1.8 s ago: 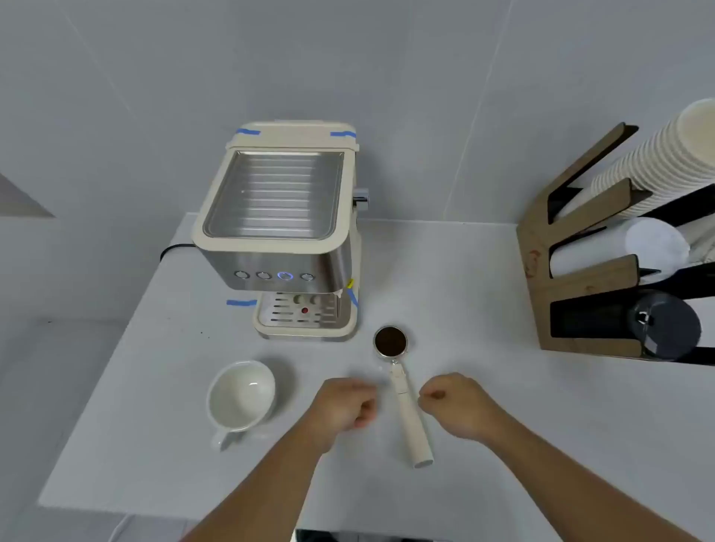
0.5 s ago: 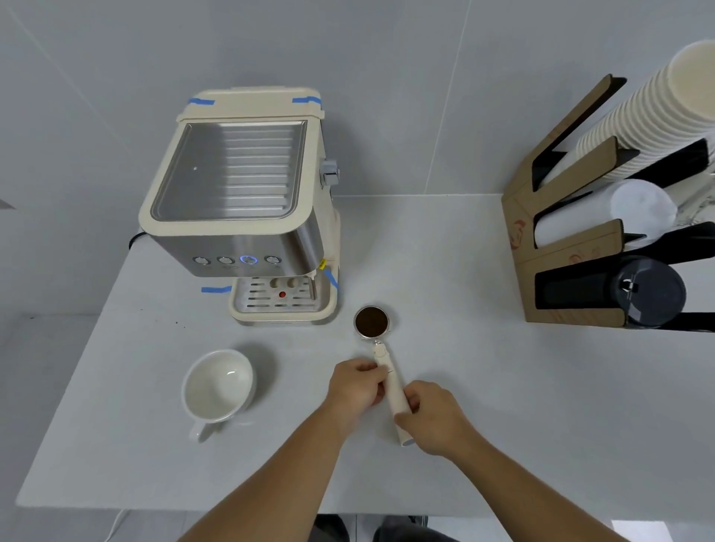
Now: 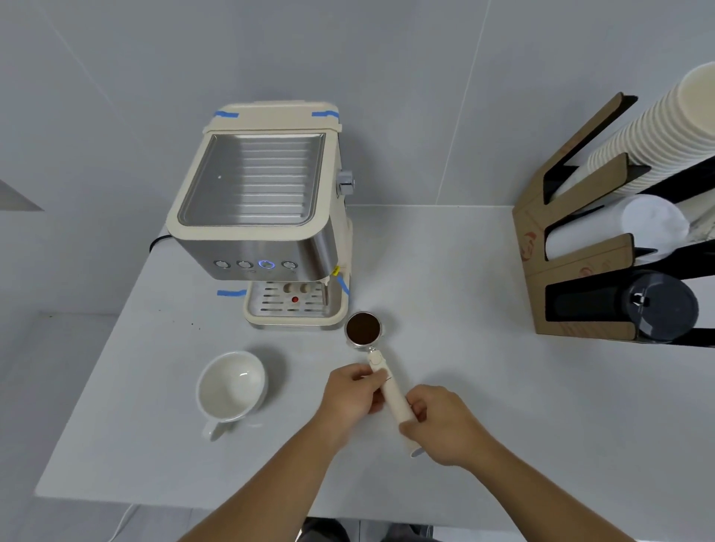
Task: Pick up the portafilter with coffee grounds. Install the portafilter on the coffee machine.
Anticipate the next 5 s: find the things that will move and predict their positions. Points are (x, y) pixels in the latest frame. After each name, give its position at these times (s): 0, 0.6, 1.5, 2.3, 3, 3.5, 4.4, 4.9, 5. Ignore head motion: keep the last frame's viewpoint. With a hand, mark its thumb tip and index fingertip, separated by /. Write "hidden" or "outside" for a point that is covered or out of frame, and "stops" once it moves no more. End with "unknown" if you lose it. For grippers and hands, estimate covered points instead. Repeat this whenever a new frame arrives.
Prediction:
cream-handled portafilter: (384, 380) (347, 379) (296, 386) (281, 375) (272, 341) (270, 326) (268, 305) (267, 304) (261, 303)
left hand: (385, 373)/(388, 379) (346, 372)/(349, 377) (294, 380)/(299, 382) (229, 340)/(233, 345) (245, 202)/(251, 183) (267, 199)/(284, 158) stops
right hand: (406, 424)/(405, 415) (368, 431)/(367, 412) (304, 436)/(300, 416) (275, 427)/(279, 405) (258, 379)/(261, 356) (257, 364)/(255, 341) (252, 333)/(250, 308) (250, 331)/(251, 309) (243, 331)/(244, 308)

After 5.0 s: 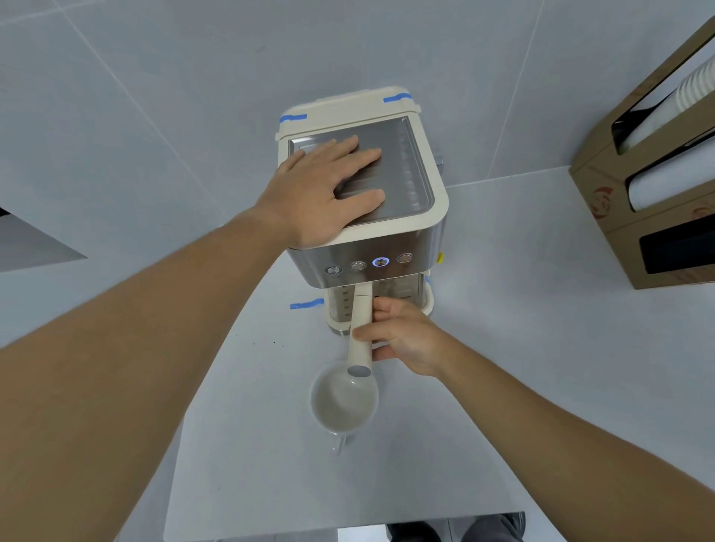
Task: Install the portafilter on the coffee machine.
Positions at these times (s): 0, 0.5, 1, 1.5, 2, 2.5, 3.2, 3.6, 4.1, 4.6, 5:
cream-handled portafilter: (362, 306) (363, 309) (343, 308) (352, 310) (340, 304) (335, 298) (343, 299) (336, 298) (329, 301) (330, 314) (328, 315)
right hand: (354, 337)/(345, 314) (353, 343)/(345, 317) (324, 337)/(325, 318) (334, 339)/(335, 320) (316, 326)/(324, 305) (304, 315)/(317, 292) (316, 318)/(327, 293) (306, 318)/(320, 293) (300, 324)/(314, 297) (302, 339)/(315, 310) (301, 341)/(312, 312)

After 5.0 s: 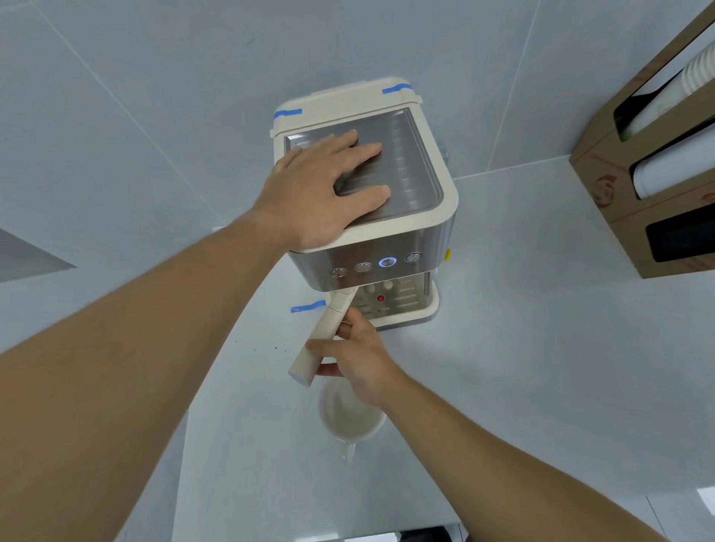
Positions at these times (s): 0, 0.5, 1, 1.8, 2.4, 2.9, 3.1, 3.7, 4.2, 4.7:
cream-handled portafilter: (333, 318) (338, 302) (330, 300) (316, 291) (333, 303) (314, 292) (311, 291) (340, 304) (367, 307) (384, 308)
right hand: (306, 347)/(315, 316) (310, 327)/(324, 299) (297, 312)/(319, 288) (290, 298)/(312, 276) (293, 319)/(320, 291) (283, 307)/(307, 282) (282, 303)/(304, 281) (310, 333)/(320, 296) (345, 338)/(342, 311) (368, 346)/(361, 315)

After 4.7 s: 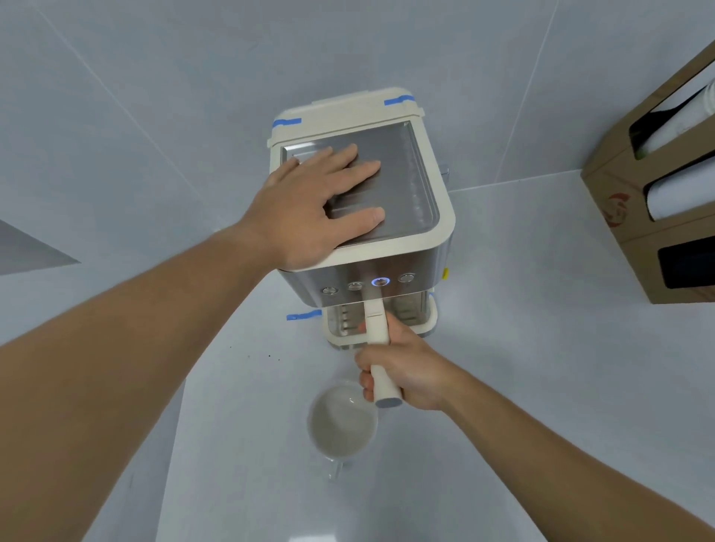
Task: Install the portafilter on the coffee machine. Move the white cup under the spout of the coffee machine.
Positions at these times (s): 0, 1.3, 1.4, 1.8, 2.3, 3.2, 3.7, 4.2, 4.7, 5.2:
white ceramic cup: (343, 422) (343, 422) (343, 422) (343, 422) (343, 422) (340, 418) (363, 377) (372, 339) (373, 317) (374, 309)
left hand: (377, 208)/(376, 159) (335, 231)/(338, 210) (319, 242)/(324, 222) (275, 378)/(284, 374) (297, 447)/(305, 441) (315, 433)/(323, 416) (333, 392)/(340, 373) (340, 358)/(347, 341) (342, 329)/(349, 316) (344, 316)/(353, 309)
right hand: (358, 364)/(352, 332) (396, 371)/(375, 354) (401, 369)/(385, 356) (418, 403)/(407, 395) (386, 436)/(381, 426) (390, 421)/(375, 412) (418, 389)/(399, 378) (425, 357)/(406, 344) (412, 337)/(399, 319) (404, 335)/(390, 312)

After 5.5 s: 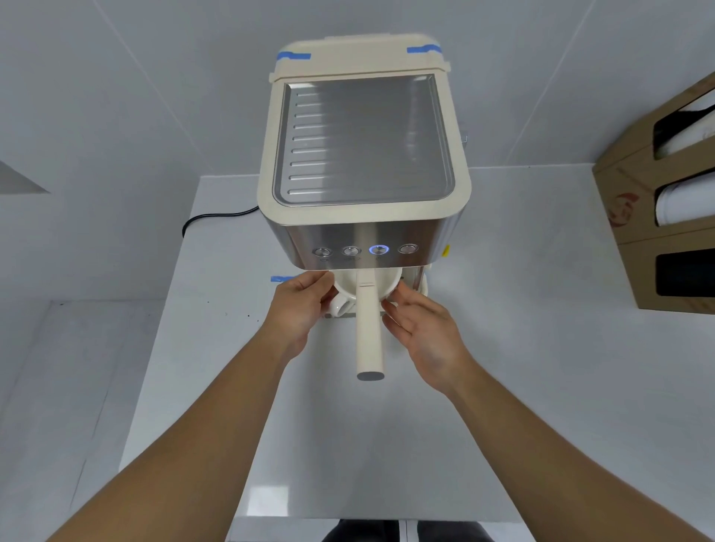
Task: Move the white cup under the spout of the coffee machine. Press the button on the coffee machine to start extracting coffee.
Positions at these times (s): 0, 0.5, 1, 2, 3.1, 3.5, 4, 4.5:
left hand: (332, 278)/(340, 278) (334, 278)/(342, 278) (331, 277)/(341, 275) (235, 232)/(244, 216) (328, 212)/(332, 160) stops
right hand: (390, 310)/(377, 285) (388, 312)/(377, 277) (389, 310)/(378, 290) (452, 229)/(435, 216) (377, 257)/(373, 184) (377, 254)/(374, 182) (379, 257)/(376, 183) (380, 224)/(369, 177)

